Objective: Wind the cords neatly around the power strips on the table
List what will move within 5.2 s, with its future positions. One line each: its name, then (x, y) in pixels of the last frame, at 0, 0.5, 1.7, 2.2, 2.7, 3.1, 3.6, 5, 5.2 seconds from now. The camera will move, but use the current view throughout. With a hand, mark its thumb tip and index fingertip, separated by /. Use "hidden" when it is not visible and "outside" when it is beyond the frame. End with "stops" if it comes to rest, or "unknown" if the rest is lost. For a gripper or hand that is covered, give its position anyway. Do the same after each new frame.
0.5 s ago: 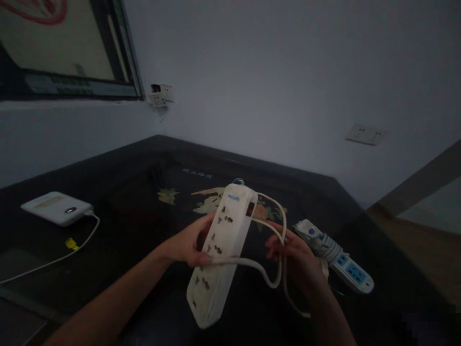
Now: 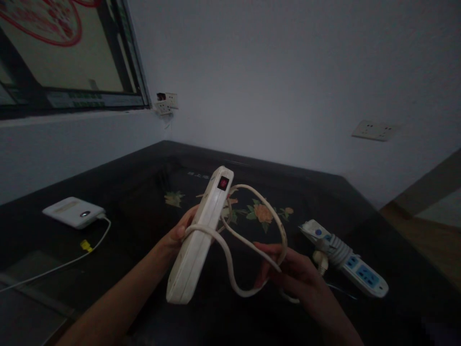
white Philips power strip with cream cord: (200, 235) (218, 261) (211, 307) (233, 275) (245, 243) (240, 236) (238, 234) (254, 259) (255, 260)
right hand: (267, 270)/(255, 247) (238, 270)/(230, 251) (228, 285)/(217, 256) (273, 247)/(264, 243) (290, 242)/(283, 238) (292, 253)/(282, 248) (306, 269)/(296, 256) (292, 232)/(286, 210) (284, 236)/(266, 212)

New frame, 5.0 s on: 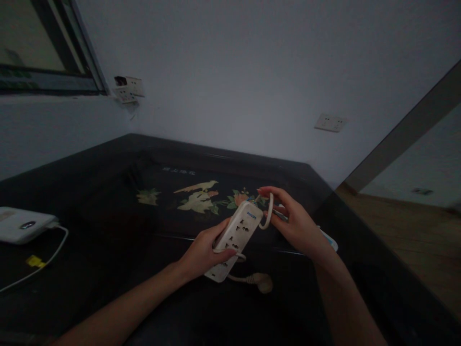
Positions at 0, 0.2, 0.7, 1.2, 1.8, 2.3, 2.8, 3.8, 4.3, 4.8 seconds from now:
white Philips power strip with cream cord: (233, 240) (234, 241) (224, 222) (220, 223) (217, 224) (210, 216) (220, 225) (220, 224) (222, 222) (227, 224)
left hand: (237, 252)/(238, 218) (237, 255)/(240, 220) (225, 233)/(216, 202) (223, 223)/(214, 201) (222, 221)/(215, 202) (211, 208)/(206, 199) (224, 225)/(216, 205) (223, 222)/(215, 205) (219, 225)/(217, 203) (224, 237)/(221, 207)
right hand: (265, 212)/(260, 192) (258, 216)/(242, 196) (214, 262)/(205, 248) (247, 250)/(234, 238) (255, 237)/(252, 233) (263, 231)/(260, 230) (265, 231)/(274, 234) (237, 258)/(232, 258) (240, 260)/(235, 259) (240, 256)/(236, 254)

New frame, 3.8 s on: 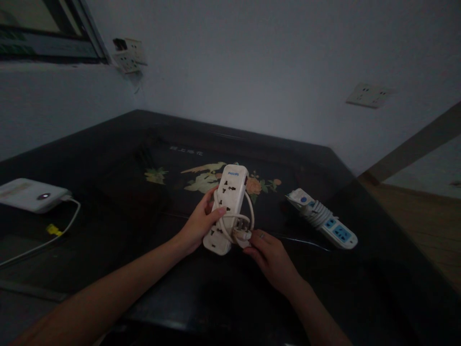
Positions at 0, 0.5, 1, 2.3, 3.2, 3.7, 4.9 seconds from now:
white Philips power strip with cream cord: (226, 209) (228, 206) (233, 209) (238, 220) (234, 229) (239, 228) (243, 234)
left hand: (229, 207)/(222, 188) (224, 210)/(224, 186) (229, 223)/(228, 190) (235, 232)/(230, 201) (230, 231)/(236, 203) (238, 244)/(238, 202) (235, 261)/(240, 219)
right hand: (243, 246)/(237, 244) (246, 247)/(240, 245) (246, 242)/(242, 239) (259, 230)/(258, 234) (253, 242)/(255, 244) (259, 231)/(265, 232) (263, 252)/(267, 234)

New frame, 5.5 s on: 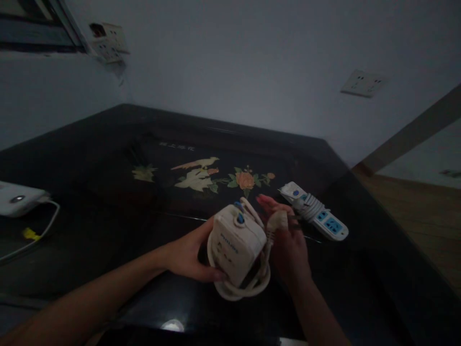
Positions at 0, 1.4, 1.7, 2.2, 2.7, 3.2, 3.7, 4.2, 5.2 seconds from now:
white Philips power strip with cream cord: (236, 248) (220, 222) (223, 216) (176, 190) (139, 183) stops
blue-socket power strip with grey cord: (314, 210) (314, 210) (314, 210) (314, 210) (314, 210) (314, 210) (309, 209) (303, 206) (237, 222)
left hand: (221, 281)/(236, 221) (228, 227)/(230, 204) (224, 218)/(225, 198) (181, 188)/(181, 173) (145, 174)/(145, 168) (141, 170)/(142, 162) (167, 184)/(175, 180) (230, 231)/(238, 232) (224, 234)/(225, 217)
right hand: (279, 227)/(272, 209) (250, 207)/(253, 193) (248, 202)/(254, 190) (198, 181)/(205, 173) (165, 187)/(170, 176) (185, 202)/(185, 193) (321, 209)/(328, 197) (303, 220)/(310, 196) (241, 242)/(247, 208)

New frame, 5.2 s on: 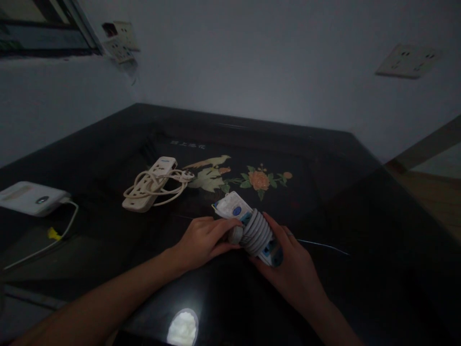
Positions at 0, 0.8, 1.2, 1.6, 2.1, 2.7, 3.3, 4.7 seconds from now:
blue-socket power strip with grey cord: (252, 231) (276, 224) (253, 248) (262, 240) (307, 215) (281, 288) (334, 209) (286, 268)
left hand: (238, 246)/(239, 225) (234, 242)/(243, 223) (232, 226)/(236, 219) (213, 196)/(214, 195) (235, 246)/(240, 246) (229, 231)/(232, 234) (216, 213)/(227, 210) (258, 210)/(256, 208)
right hand: (257, 253)/(264, 215) (274, 241)/(278, 211) (258, 285)/(256, 226) (267, 259)/(266, 223) (315, 237)/(302, 223) outside/(281, 247) (333, 226)/(326, 207) (305, 305)/(292, 213)

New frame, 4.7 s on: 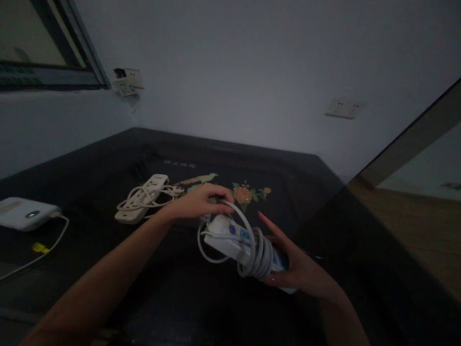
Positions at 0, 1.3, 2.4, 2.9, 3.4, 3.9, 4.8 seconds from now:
blue-socket power strip with grey cord: (251, 253) (264, 230) (261, 256) (279, 217) (297, 207) (294, 219) (309, 206)
left hand: (232, 211)/(231, 211) (229, 190)/(232, 191) (250, 215)/(247, 222) (236, 220)/(236, 221) (265, 252)/(261, 254) (255, 217)/(255, 227) (243, 269)/(245, 260)
right hand: (265, 281)/(261, 216) (268, 245)/(269, 213) (295, 300)/(260, 222) (280, 228)/(282, 209) (294, 231)/(298, 204) (298, 256)/(287, 216) (311, 223)/(300, 212)

